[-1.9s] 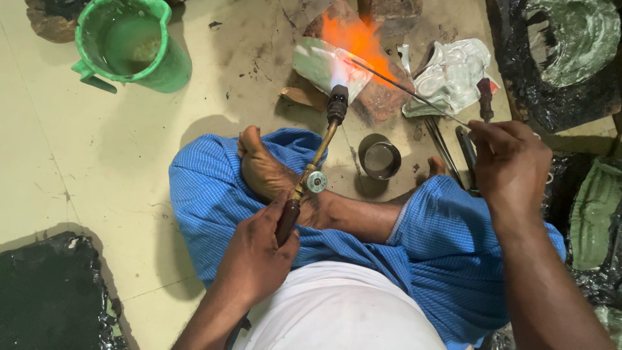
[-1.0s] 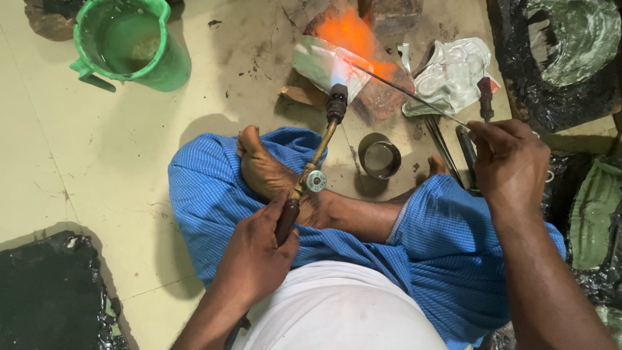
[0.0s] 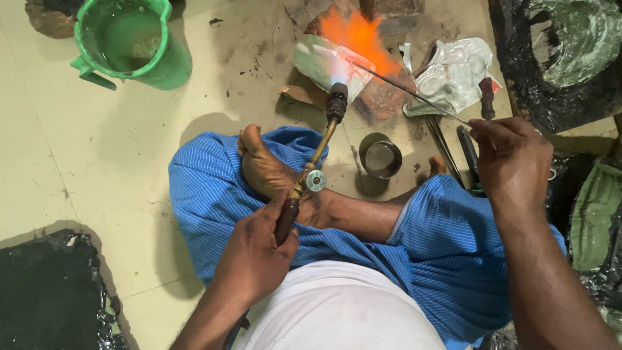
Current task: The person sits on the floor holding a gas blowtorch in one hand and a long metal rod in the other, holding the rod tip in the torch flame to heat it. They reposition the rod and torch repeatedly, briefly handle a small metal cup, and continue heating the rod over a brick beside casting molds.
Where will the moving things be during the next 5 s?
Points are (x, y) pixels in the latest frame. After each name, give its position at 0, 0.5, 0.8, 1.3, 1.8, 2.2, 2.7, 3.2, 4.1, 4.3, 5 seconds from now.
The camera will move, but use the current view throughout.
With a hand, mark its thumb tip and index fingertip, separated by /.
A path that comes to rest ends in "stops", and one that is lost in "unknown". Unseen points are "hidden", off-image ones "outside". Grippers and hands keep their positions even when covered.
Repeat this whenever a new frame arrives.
long thin metal rod: (443, 112) (445, 110) (444, 109) (446, 110) (447, 110) (446, 109) (446, 108) (446, 110) (446, 109) (447, 108) (461, 103)
left hand: (290, 231)/(284, 188) (293, 231)/(285, 189) (292, 233)/(284, 189) (292, 232)/(286, 189) (292, 233)/(285, 186) (292, 234)/(286, 185) (290, 232)/(282, 189) (292, 236)/(287, 195) (293, 235)/(287, 192) (293, 235)/(289, 193) (299, 246)/(284, 196)
right hand: (479, 130)/(474, 124) (481, 129)/(478, 125) (478, 129)/(476, 123) (480, 129)/(477, 124) (482, 129)/(476, 123) (484, 127)/(475, 121) (482, 126)/(476, 121) (482, 128)/(475, 120) (485, 127)/(477, 119) (485, 125)/(478, 120) (496, 117)/(490, 111)

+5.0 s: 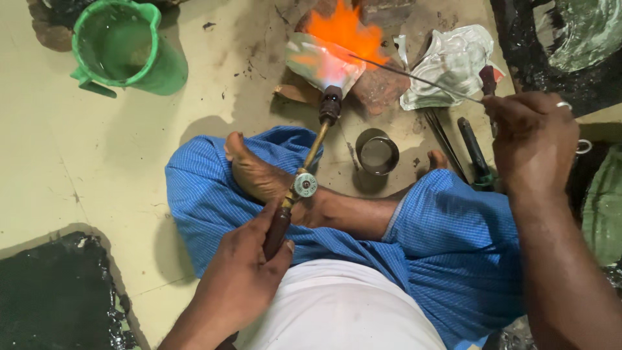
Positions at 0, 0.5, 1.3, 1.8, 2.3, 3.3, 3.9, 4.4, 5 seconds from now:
right hand: (497, 107)/(490, 101) (486, 112)/(477, 103) (499, 107)/(486, 101) (502, 103)/(488, 101) (503, 103)/(488, 99) (501, 102)/(486, 100) (502, 102)/(487, 99) stops

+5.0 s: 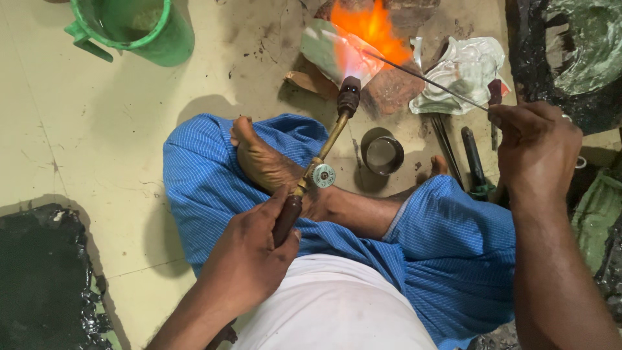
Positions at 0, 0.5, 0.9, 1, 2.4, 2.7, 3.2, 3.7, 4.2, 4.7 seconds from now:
brass gas blowtorch: (317, 161) (315, 160) (313, 160) (313, 160) (314, 160) (313, 161) (310, 160) (306, 157) (287, 149) (295, 152)
left hand: (295, 232)/(291, 185) (294, 233)/(288, 182) (295, 231)/(285, 183) (292, 231)/(285, 181) (294, 233)/(286, 178) (294, 233)/(283, 180) (295, 230)/(283, 182) (291, 230)/(277, 181) (274, 226)/(263, 171) (280, 229)/(270, 174)
right hand: (504, 115)/(498, 110) (505, 122)/(497, 114) (495, 122)/(491, 114) (496, 122)/(491, 113) (499, 124)/(490, 119) (500, 126)/(491, 119) (501, 128)/(492, 120) (498, 127)/(492, 118) (502, 128)/(493, 118) (500, 121)/(493, 119)

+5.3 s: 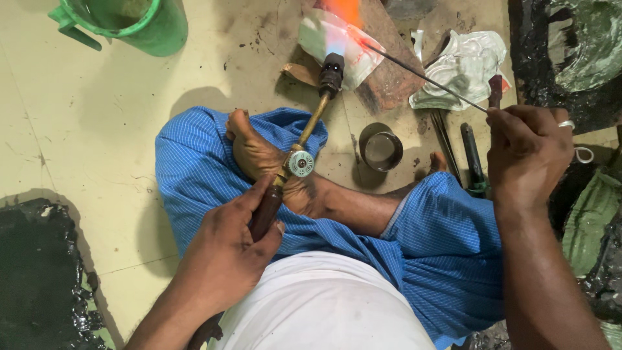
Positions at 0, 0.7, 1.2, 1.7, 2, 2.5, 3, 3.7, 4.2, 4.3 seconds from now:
brass gas blowtorch: (296, 149) (292, 147) (297, 150) (296, 150) (297, 150) (296, 150) (299, 154) (313, 163) stops
left hand: (282, 227)/(270, 173) (276, 225)/(266, 173) (282, 227)/(272, 169) (282, 226)/(275, 170) (282, 226)/(275, 172) (282, 225)/(274, 171) (281, 230)/(273, 177) (291, 236)/(285, 185) (292, 233)/(282, 179) (293, 234)/(282, 179)

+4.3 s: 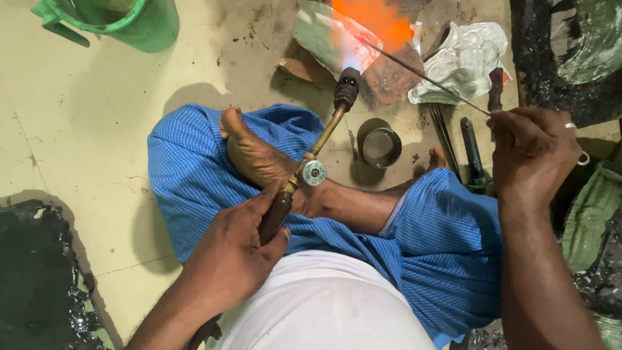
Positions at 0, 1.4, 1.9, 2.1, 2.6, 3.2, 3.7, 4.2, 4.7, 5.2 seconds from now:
brass gas blowtorch: (309, 157) (303, 154) (295, 152) (274, 143) (269, 141) (264, 139) (273, 140) (268, 134) (274, 138) (277, 133)
long thin metal rod: (469, 103) (469, 101) (467, 101) (465, 98) (462, 103) (449, 108) (518, 93) (454, 108) (457, 105) (474, 112)
left hand: (290, 232)/(278, 177) (283, 232)/(275, 175) (281, 229)/(271, 170) (259, 227)/(250, 170) (260, 223)/(249, 169) (255, 223)/(247, 169) (260, 225)/(253, 165) stops
right hand: (503, 122)/(501, 119) (502, 120)/(498, 115) (498, 121)/(497, 115) (496, 120)/(495, 116) (494, 124)/(496, 119) (482, 133)/(480, 131) (537, 131)/(540, 125) (485, 131)/(486, 127) (484, 133)/(488, 129) (491, 139)/(495, 135)

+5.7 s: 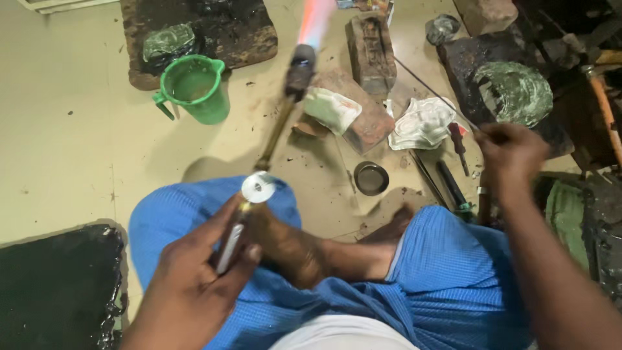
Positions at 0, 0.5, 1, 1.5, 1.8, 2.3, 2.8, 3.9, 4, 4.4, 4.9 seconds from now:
brass gas blowtorch: (264, 163) (277, 163) (279, 167) (306, 216) (275, 200) (236, 225) (265, 240) (287, 194) (285, 193) (189, 201) (181, 197)
long thin metal rod: (460, 114) (495, 145) (470, 147) (456, 150) (447, 162) (454, 199) (443, 242) (370, 195) (370, 195) (379, 201) (310, 193)
left hand: (257, 250)/(246, 190) (263, 232)/(259, 189) (272, 226)/(264, 190) (284, 270)/(279, 232) (266, 260)/(255, 226) (240, 252)/(228, 236) (260, 250)/(252, 232) (281, 256)/(275, 212) (284, 248)/(275, 214) (203, 250)/(199, 217) (190, 244)/(193, 213)
right hand: (480, 135)/(486, 130) (509, 171)/(513, 167) (488, 180)/(491, 177) (472, 187)/(477, 182) (471, 185)/(473, 181) (474, 228)/(480, 218) (456, 269)/(461, 259) (274, 221)/(268, 189) (278, 221)/(277, 187) (381, 230)/(389, 193) (325, 223)/(321, 206)

